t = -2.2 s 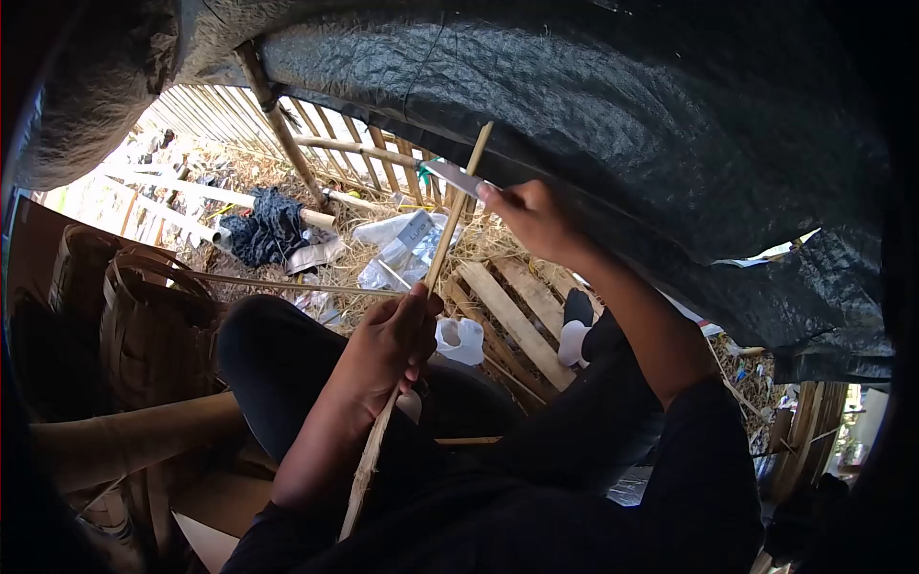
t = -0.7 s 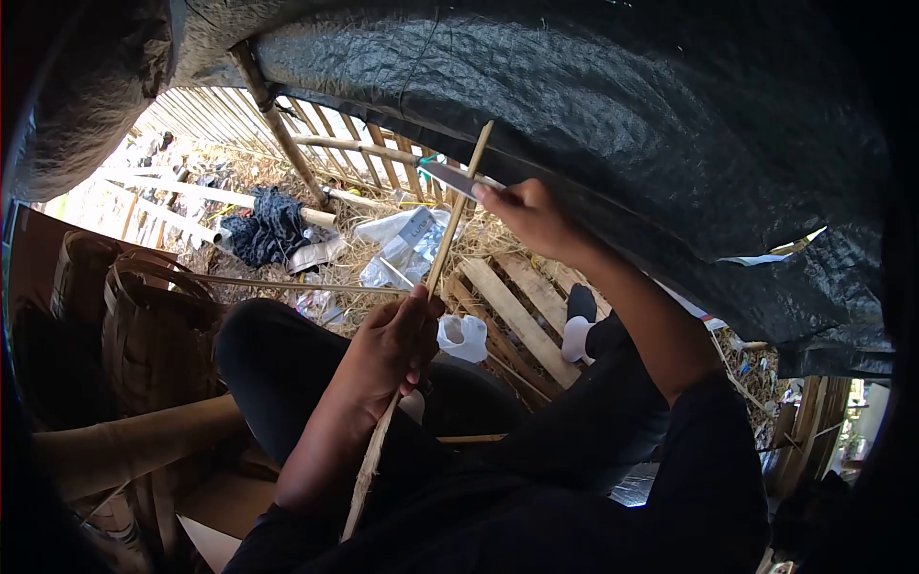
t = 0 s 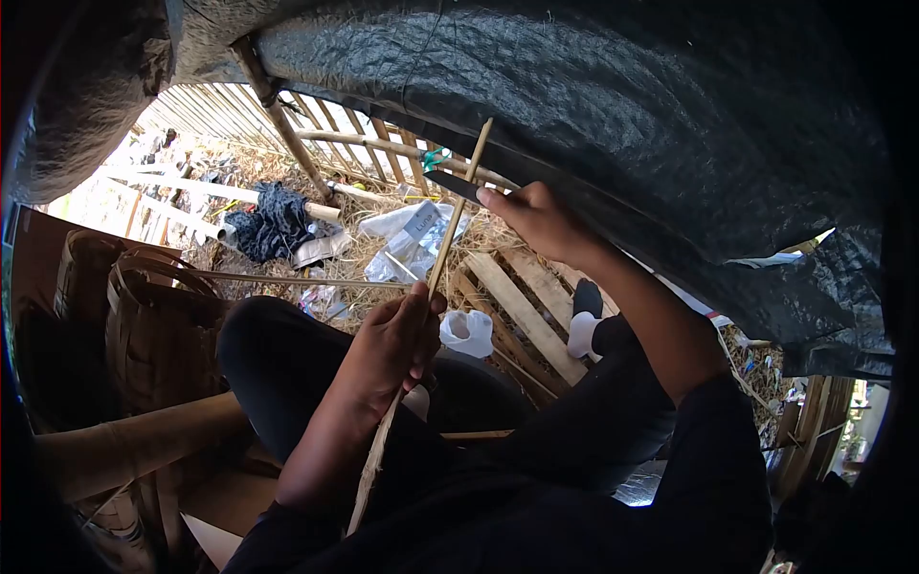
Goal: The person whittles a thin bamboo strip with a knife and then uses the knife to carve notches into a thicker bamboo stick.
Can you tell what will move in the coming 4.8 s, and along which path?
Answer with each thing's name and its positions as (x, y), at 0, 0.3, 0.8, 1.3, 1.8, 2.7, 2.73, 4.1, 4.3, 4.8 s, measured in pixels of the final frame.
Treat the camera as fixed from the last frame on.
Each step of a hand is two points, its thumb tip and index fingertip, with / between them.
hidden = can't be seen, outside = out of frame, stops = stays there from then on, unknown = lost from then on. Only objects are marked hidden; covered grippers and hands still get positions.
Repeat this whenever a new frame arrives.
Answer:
long flat bamboo strip: (432, 281) (434, 280) (438, 282) (434, 284) (441, 284) (433, 291) (433, 290) (428, 286) (439, 281) (468, 296)
small knife with pink handle: (475, 194) (467, 206) (469, 211) (471, 218) (472, 212) (453, 226) (465, 207) (436, 259) (469, 206) (537, 145)
left hand: (419, 280)/(442, 311) (421, 274)/(444, 306) (423, 276)/(448, 308) (421, 284)/(442, 297) (429, 285)/(454, 296) (425, 290)/(450, 299) (423, 288)/(450, 297) (417, 279)/(440, 301) (426, 274)/(448, 284) (437, 301)/(466, 329)
right hand: (483, 191)/(513, 230) (474, 211)/(508, 245) (473, 212)/(515, 253) (477, 216)/(514, 259) (481, 209)/(519, 253) (462, 228)/(503, 266) (464, 221)/(504, 261) (442, 252)/(487, 293) (466, 220)/(492, 262) (516, 157)/(526, 191)

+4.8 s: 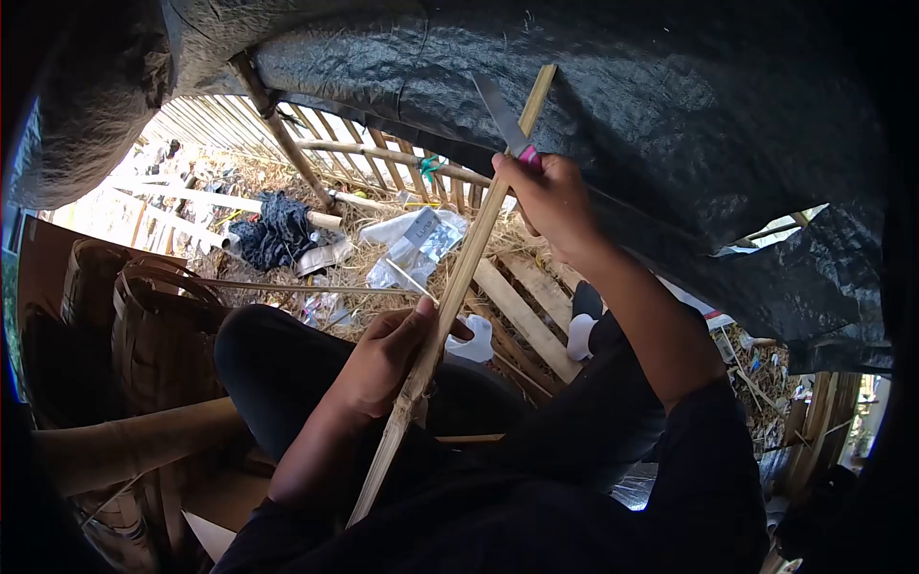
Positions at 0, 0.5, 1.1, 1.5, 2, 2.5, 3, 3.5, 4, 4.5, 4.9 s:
long flat bamboo strip: (454, 294) (443, 285) (425, 285) (424, 284) (422, 283) (423, 284) (422, 283) (422, 281) (420, 281) (420, 273) (403, 293)
small knife with pink handle: (518, 143) (500, 151) (466, 191) (467, 182) (447, 198) (449, 208) (442, 228) (430, 245) (433, 248) (448, 203) (437, 231)
left hand: (423, 298)/(453, 327) (420, 288)/(443, 330) (412, 285)/(430, 325) (408, 284)/(429, 322) (406, 282)/(426, 320) (405, 282)/(425, 320) (404, 282)/(429, 321) (406, 281)/(429, 319) (401, 275)/(425, 312) (408, 280)/(433, 286) (406, 279)/(422, 307)
right hand: (498, 157)/(511, 190) (507, 148)/(533, 189) (472, 189)/(509, 228) (472, 185)/(504, 224) (452, 201)/(491, 240) (464, 196)/(496, 237) (452, 232)/(483, 262) (442, 247)/(477, 276) (444, 243)/(475, 271) (440, 229)/(452, 222) (446, 237)/(450, 241)

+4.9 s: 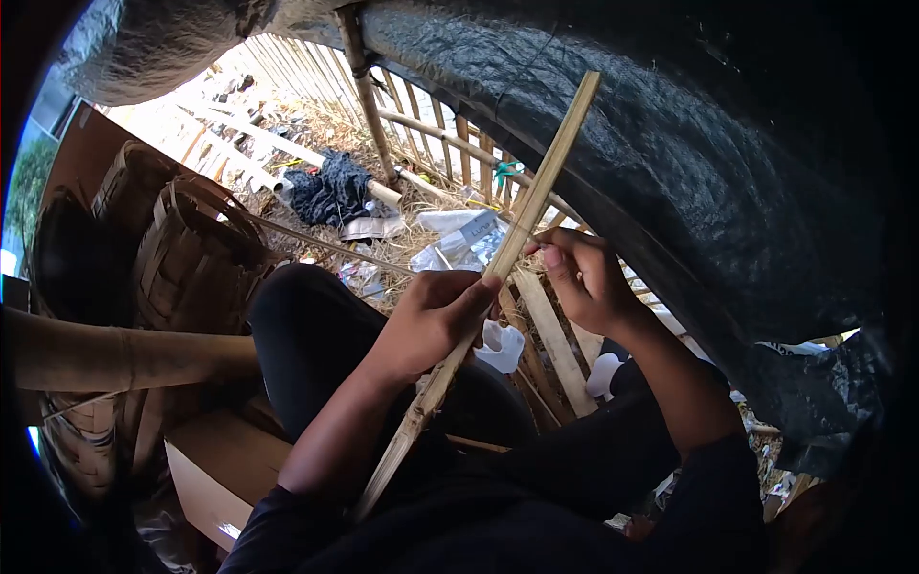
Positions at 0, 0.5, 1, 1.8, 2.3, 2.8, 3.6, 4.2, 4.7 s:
long flat bamboo strip: (484, 291) (465, 310) (450, 322) (384, 295) (373, 299) (378, 299) (393, 289) stops
small knife with pink handle: (528, 241) (503, 245) (505, 256) (406, 253) (398, 265) (399, 259) (407, 255) (412, 248) (419, 234)
left hand: (493, 279)/(497, 309) (476, 278)/(493, 310) (463, 276)/(490, 301) (382, 261)/(405, 292) (377, 272)/(399, 295) (380, 268)/(399, 292) (397, 273)/(412, 291) (397, 275)/(414, 294) (397, 277)/(415, 298)
right hand: (538, 250)/(536, 253) (515, 259)/(530, 258) (514, 267)/(535, 271) (418, 262)/(447, 257) (406, 270)/(437, 263) (404, 262)/(433, 254) (414, 239)/(434, 251) (423, 228)/(441, 245) (430, 217)/(448, 238)

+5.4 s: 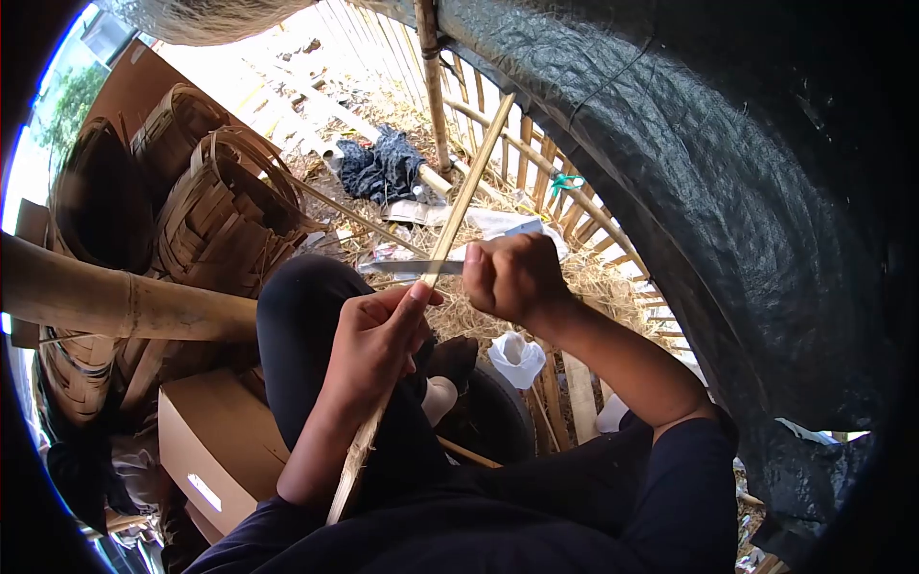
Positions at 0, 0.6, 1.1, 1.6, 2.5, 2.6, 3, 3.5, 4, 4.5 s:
long flat bamboo strip: (424, 291) (427, 291) (431, 295) (430, 288) (511, 381) (498, 391) (510, 389) (523, 378) (527, 378) (524, 372)
small knife with pink handle: (451, 267) (448, 261) (439, 284) (476, 229) (592, 289) (556, 314) (593, 314) (584, 318) (571, 328) (586, 317)
left hand: (420, 279)/(439, 304) (425, 283)/(440, 308) (434, 287)/(447, 310) (423, 280)/(445, 310) (535, 338)/(545, 376) (541, 336)/(555, 373) (546, 345)/(551, 386) (557, 360)/(540, 380) (552, 352)/(548, 383) (543, 346)/(540, 376)
right hand: (467, 248)/(484, 270) (468, 243)/(485, 261) (454, 264)/(476, 281) (489, 217)/(509, 254) (569, 305)/(588, 298) (546, 334)/(563, 317) (611, 319)/(608, 333) (590, 327)/(611, 332) (574, 336)/(595, 342) (595, 325)/(612, 340)

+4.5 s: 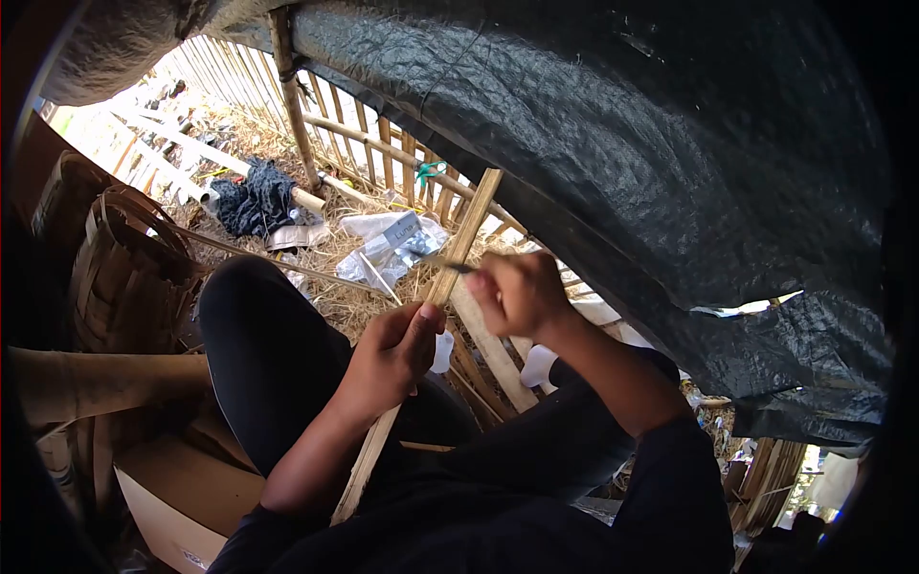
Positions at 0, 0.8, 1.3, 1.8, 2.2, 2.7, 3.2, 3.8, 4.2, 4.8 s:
small knife with pink handle: (464, 268) (466, 236) (494, 207) (486, 220) (481, 223) (505, 187) (496, 186) (489, 198) (493, 192) (502, 182)
right hand: (473, 272)/(495, 282) (469, 249)/(491, 261) (497, 211)/(514, 235) (481, 223)/(503, 244) (478, 231)/(499, 252) (518, 199)/(520, 214) (503, 187)/(513, 230) (500, 192)/(517, 235) (505, 191)/(518, 232) (510, 181)/(529, 223)

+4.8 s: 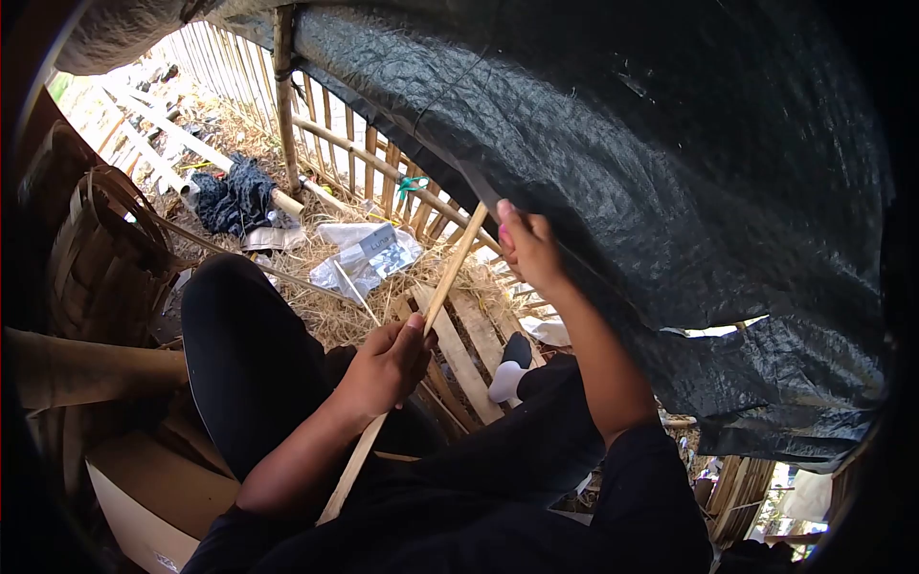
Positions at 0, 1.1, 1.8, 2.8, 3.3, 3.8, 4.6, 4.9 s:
small knife with pink handle: (492, 204) (459, 249) (456, 293) (458, 300) (535, 222) (455, 284) (475, 285) (465, 263)
left hand: (418, 310)/(425, 356) (416, 303)/(424, 343) (413, 304)/(425, 342) (441, 322)/(435, 350) (439, 333)/(443, 358) (418, 331)/(416, 346) (409, 327)/(421, 352) (410, 315)/(424, 347)
right hand: (501, 203)/(514, 243) (469, 245)/(486, 283) (456, 293)/(473, 301) (451, 303)/(473, 295) (534, 221)/(536, 247) (469, 269)/(458, 288) (488, 269)/(479, 297) (479, 247)/(467, 266)

